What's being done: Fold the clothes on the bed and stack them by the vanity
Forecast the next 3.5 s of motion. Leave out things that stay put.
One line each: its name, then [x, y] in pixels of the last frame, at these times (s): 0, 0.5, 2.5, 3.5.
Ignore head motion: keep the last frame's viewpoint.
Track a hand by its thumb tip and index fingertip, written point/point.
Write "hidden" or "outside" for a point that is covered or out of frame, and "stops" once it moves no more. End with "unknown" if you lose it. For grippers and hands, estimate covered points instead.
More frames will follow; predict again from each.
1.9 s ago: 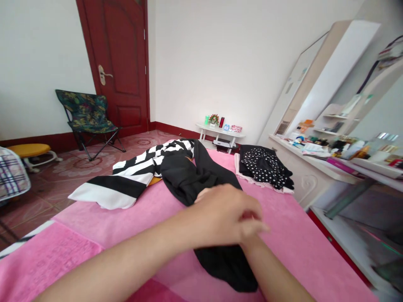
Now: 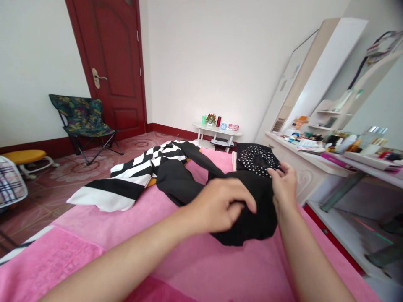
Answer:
black dress with orange lining: [242, 197] [212, 201] [189, 189] [215, 215]
left hand: [236, 203]/[253, 213] [254, 245]/[255, 244] [167, 155]/[161, 148] [162, 156]/[165, 149]
right hand: [270, 167]/[279, 161] [223, 184]/[226, 189] [223, 196]/[220, 181] [283, 174]/[273, 165]

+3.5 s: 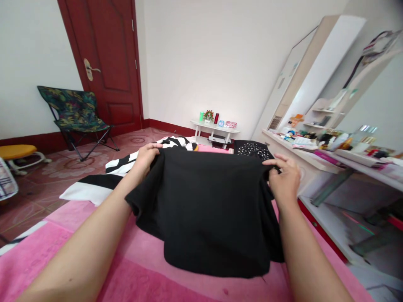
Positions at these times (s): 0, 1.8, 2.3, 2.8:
black dress with orange lining: [211, 210] [215, 253] [206, 243] [220, 233]
left hand: [159, 152]/[162, 145] [159, 222]/[164, 219] [192, 182]/[199, 159] [184, 156]/[185, 147]
right hand: [277, 170]/[268, 161] [291, 214]/[282, 223] [263, 219]/[258, 212] [287, 185]/[291, 181]

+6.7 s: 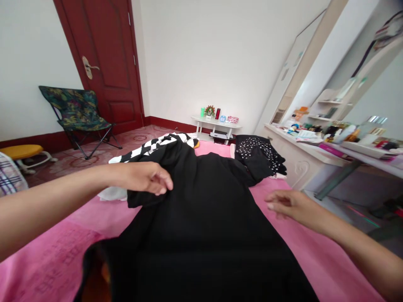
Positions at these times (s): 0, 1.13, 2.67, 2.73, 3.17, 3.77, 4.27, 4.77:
black dress with orange lining: [205, 222] [203, 193] [194, 205] [195, 205] [195, 209] stops
left hand: [164, 190]/[169, 190] [184, 133]/[185, 128] [151, 170]/[159, 158] [149, 173]/[156, 158] [142, 132]/[140, 130] [127, 139]/[130, 130] [125, 176]/[142, 169] [167, 184]/[169, 177]
right hand: [268, 206]/[266, 207] [237, 146]/[238, 142] [216, 184]/[215, 186] stops

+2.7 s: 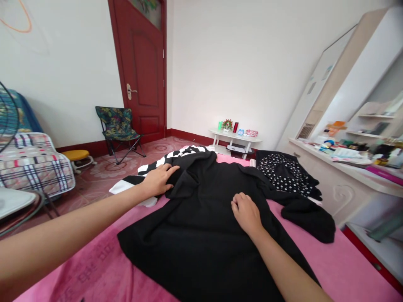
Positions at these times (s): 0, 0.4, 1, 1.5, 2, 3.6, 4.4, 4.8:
left hand: [172, 183]/[179, 169] [168, 145]/[167, 144] [156, 151]/[159, 144] [151, 184]/[165, 179] [187, 197]/[189, 190] [169, 206]/[171, 202] [217, 179]/[211, 172] unknown

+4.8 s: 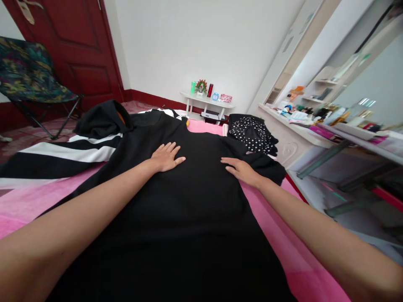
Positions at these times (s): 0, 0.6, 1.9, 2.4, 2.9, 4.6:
black dress with orange lining: [183, 206] [181, 207] [184, 222] [178, 220] [172, 217] [167, 188]
right hand: [227, 167]/[221, 162] [243, 195]/[239, 193] outside unknown

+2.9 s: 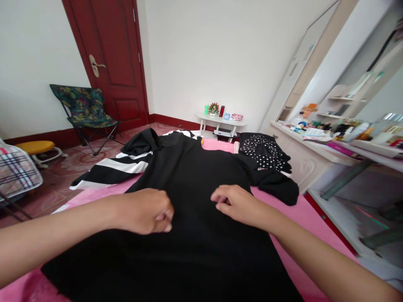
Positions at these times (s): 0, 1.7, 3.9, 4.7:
black dress with orange lining: [192, 218] [186, 197] [214, 195] [213, 201]
left hand: [177, 209]/[176, 216] [150, 115]/[147, 113] [195, 228]/[205, 216] [213, 184]/[202, 169]
right hand: [220, 206]/[212, 204] [219, 165]/[213, 164] [229, 161]/[229, 155] [226, 162]/[230, 157]

